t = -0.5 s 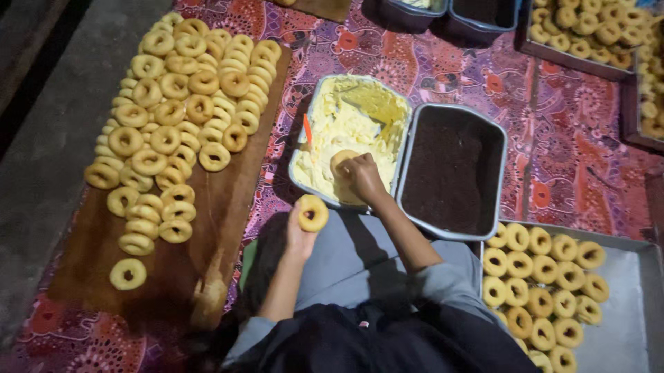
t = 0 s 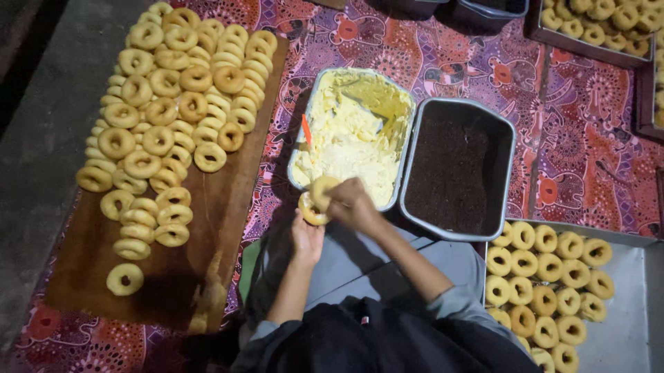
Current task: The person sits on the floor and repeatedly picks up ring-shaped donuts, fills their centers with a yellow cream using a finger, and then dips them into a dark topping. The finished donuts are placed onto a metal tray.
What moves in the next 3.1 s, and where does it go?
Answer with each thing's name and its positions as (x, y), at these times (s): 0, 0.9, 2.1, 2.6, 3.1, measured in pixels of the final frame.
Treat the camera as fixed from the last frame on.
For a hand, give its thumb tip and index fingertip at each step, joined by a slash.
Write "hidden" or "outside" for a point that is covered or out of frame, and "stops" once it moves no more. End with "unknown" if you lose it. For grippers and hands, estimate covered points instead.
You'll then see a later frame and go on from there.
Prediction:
golden ring donut: (311, 210) (424, 199) hidden hidden hidden
golden ring donut: (326, 192) (451, 206) (625, 322) (598, 322) hidden
left hand: (296, 209)/(308, 198) (421, 202)/(417, 198) (361, 213)/(355, 214) (302, 191)/(292, 191) (233, 267)/(233, 267)
right hand: (333, 202)/(329, 190) (454, 209)/(455, 202) (629, 327)/(635, 332) (602, 311)/(613, 324) (574, 293)/(598, 288)

